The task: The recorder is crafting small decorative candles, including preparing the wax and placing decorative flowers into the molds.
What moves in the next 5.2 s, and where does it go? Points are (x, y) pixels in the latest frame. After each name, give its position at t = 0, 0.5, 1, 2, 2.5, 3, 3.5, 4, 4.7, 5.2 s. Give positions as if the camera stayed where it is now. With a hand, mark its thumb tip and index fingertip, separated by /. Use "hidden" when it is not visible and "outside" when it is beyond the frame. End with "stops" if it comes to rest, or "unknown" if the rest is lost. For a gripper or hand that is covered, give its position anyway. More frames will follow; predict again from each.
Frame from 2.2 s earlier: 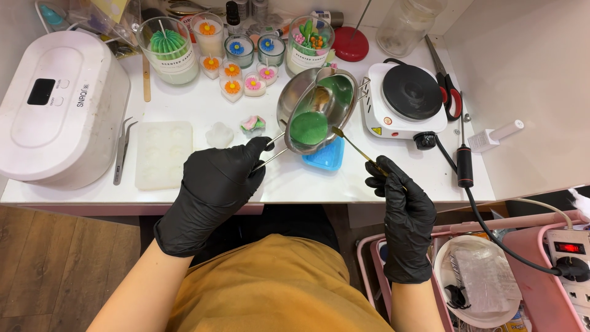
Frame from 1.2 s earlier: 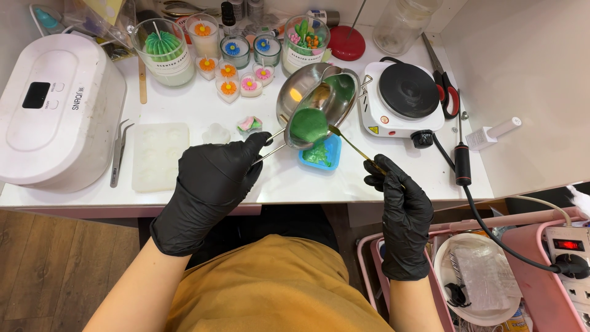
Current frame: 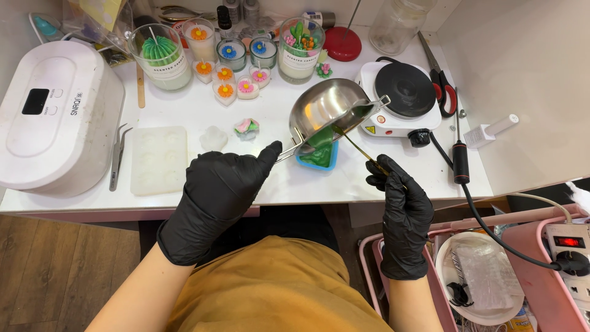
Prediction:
stainless steel melting pot: (330, 113) (338, 111) (338, 108) (340, 104) (342, 102) (348, 99) (346, 95) (335, 101) (340, 103) (340, 103)
long gold spoon: (363, 153) (369, 154) (370, 153) (382, 153) (386, 154) (387, 152) (388, 149) (388, 151) stops
left hand: (252, 166)/(275, 141) (242, 167)/(277, 138) (241, 166)/(275, 136) (237, 164)/(271, 134) (238, 161)/(272, 133) (240, 158)/(274, 129) (239, 157)/(272, 127) (256, 160)/(268, 135) stops
right hand: (393, 178)/(387, 159) (399, 181)/(395, 161) (400, 181)/(395, 160) (412, 184)/(406, 162) (416, 186)/(409, 163) (419, 187)/(413, 164) (422, 189)/(417, 165) (422, 190)/(417, 167) (409, 188)/(410, 171) (412, 191)/(414, 173)

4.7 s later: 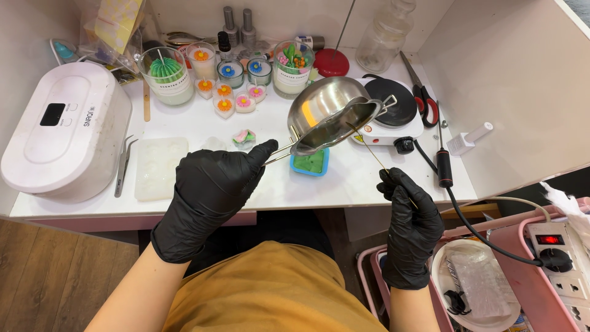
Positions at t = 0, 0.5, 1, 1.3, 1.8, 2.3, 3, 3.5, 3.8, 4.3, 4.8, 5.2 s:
stainless steel melting pot: (332, 113) (332, 112) (336, 111) (339, 110) (340, 108) (331, 101) (326, 101) (324, 100) (320, 98) stops
long gold spoon: (376, 158) (377, 160) (377, 159) (378, 159) (377, 158) (366, 163) (354, 165) (357, 166) (349, 168) (347, 169) stops
left hand: (256, 162)/(270, 141) (259, 163)/(271, 142) (256, 161)/(272, 141) (249, 161)/(276, 139) (245, 160)/(275, 135) (253, 157)/(264, 134) (253, 160)/(261, 134) stops
right hand: (398, 189)/(398, 174) (401, 192)/(402, 176) (402, 193)/(403, 177) (403, 193)/(405, 176) (404, 192)/(405, 176) (397, 193)/(397, 179) (383, 192)/(384, 179) (386, 192)/(387, 178) (379, 193)/(379, 180) (373, 196)/(375, 183) stops

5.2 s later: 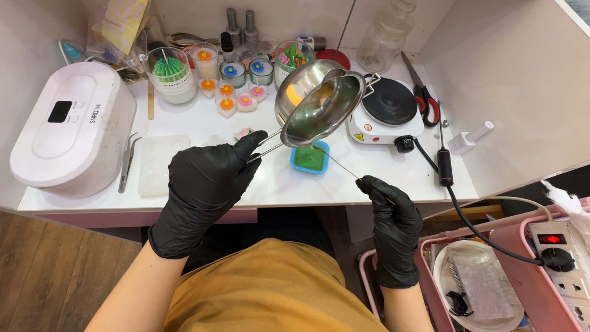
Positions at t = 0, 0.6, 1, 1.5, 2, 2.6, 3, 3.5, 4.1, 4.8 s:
stainless steel melting pot: (319, 102) (318, 102) (316, 106) (310, 130) (273, 118) (188, 100) (224, 112) (260, 125) (273, 129) (280, 135)
long gold spoon: (347, 171) (346, 171) (359, 162) (305, 160) (233, 178) (144, 175) (177, 180) (221, 174) (225, 177) (228, 181)
crumpled stained wipe: (243, 134) (243, 134) (243, 134) (243, 134) hidden hidden hidden (243, 83) hidden hidden
left hand: (256, 159)/(262, 132) (256, 160)/(261, 132) (256, 164)/(261, 135) (278, 188)/(278, 180) (236, 186)/(251, 187) (160, 183)/(176, 177) (196, 194)/(204, 180) (238, 200)/(239, 177) (239, 204)/(241, 183) (239, 208)/(240, 186)
right hand: (373, 196)/(374, 184) (371, 194)/(372, 183) (385, 193)/(385, 177) (322, 190)/(323, 174) (249, 224)/(229, 201) (250, 158)/(234, 138) (293, 115)/(289, 97) (256, 102)/(258, 82) (266, 121)/(256, 114) (283, 143)/(276, 140)

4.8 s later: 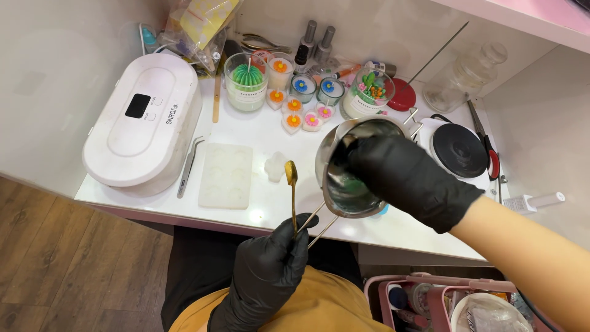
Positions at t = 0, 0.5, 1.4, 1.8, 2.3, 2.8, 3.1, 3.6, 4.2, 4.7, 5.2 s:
stainless steel melting pot: (360, 168) (361, 164) (344, 155) (341, 152) (339, 149) (335, 145) (349, 149) (332, 128) (330, 134) (347, 142) (350, 146)
long gold spoon: (294, 203) (292, 200) (287, 201) (280, 198) (273, 191) (272, 191) (299, 202) (249, 190) (255, 197) (279, 201) (294, 209)
crumpled stained wipe: hidden hidden hidden hidden hidden (360, 156) (375, 153) (403, 146) (363, 171) (359, 170) (331, 189)
left hand: (302, 234)/(307, 212) (301, 236)/(308, 215) (292, 228)/(293, 205) (286, 226)/(287, 201) (286, 228)/(287, 200) (281, 222)/(284, 195) (291, 224)/(292, 198) (275, 213)/(277, 190) (279, 221)/(278, 197) (291, 226)/(292, 200) (302, 228)/(297, 202)
right hand: (350, 170)/(343, 165) (349, 165)/(345, 159) (345, 170)/(341, 161) (370, 158)/(357, 144) (388, 159)/(372, 141) (374, 170)/(365, 156) (361, 161)/(350, 153) (401, 154)/(407, 136) (371, 173)/(375, 160) (371, 171)/(369, 155) (343, 185)/(334, 173)

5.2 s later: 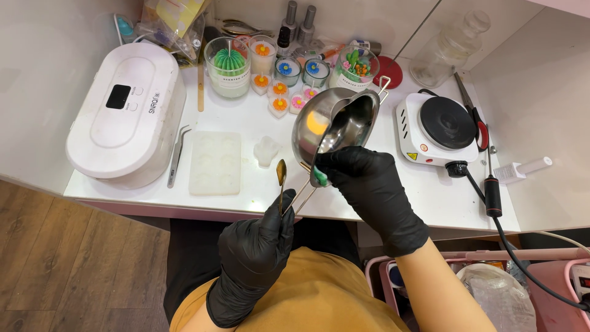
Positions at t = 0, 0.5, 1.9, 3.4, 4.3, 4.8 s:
stainless steel melting pot: (334, 129) (342, 128) (432, 110) (459, 121) stops
long gold spoon: (281, 196) (279, 208) (356, 128) (454, 115) (446, 121) (446, 121)
crumpled stained wipe: (320, 175) (329, 159) (552, 202) (405, 208) (364, 143) (347, 138)
left hand: (290, 214)/(283, 188) (288, 212)/(288, 191) (373, 141)/(377, 140) (432, 99)/(428, 95) (340, 189)/(327, 188) (343, 176)/(329, 177)
right hand: (330, 169)/(321, 158) (351, 151)/(338, 139) (547, 202)/(550, 194) (417, 208)/(416, 197) (373, 147)/(373, 134) (377, 177)/(385, 161)

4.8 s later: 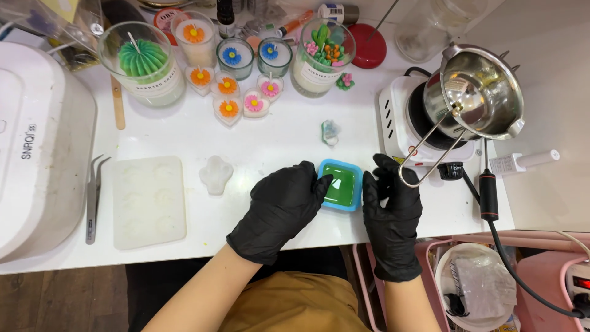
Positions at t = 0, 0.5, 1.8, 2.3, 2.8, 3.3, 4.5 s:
blue square silicone mold: (339, 185) (342, 187) (340, 190) (304, 202) (283, 207) (278, 212) (277, 208)
crumpled stained wipe: (330, 132) (331, 134) (343, 137) stops
left hand: (327, 182)/(309, 183) (326, 180)/(311, 183) (322, 185)/(311, 186) (281, 202)/(276, 191) (258, 208)/(252, 210) (283, 250)/(268, 181) (283, 235)/(267, 170)
right hand: (368, 178)/(378, 159) (332, 131)/(336, 105) (362, 193)/(361, 173) (332, 201)/(326, 179) (315, 204)/(310, 185) (298, 245)/(304, 176) (285, 227)/(294, 166)

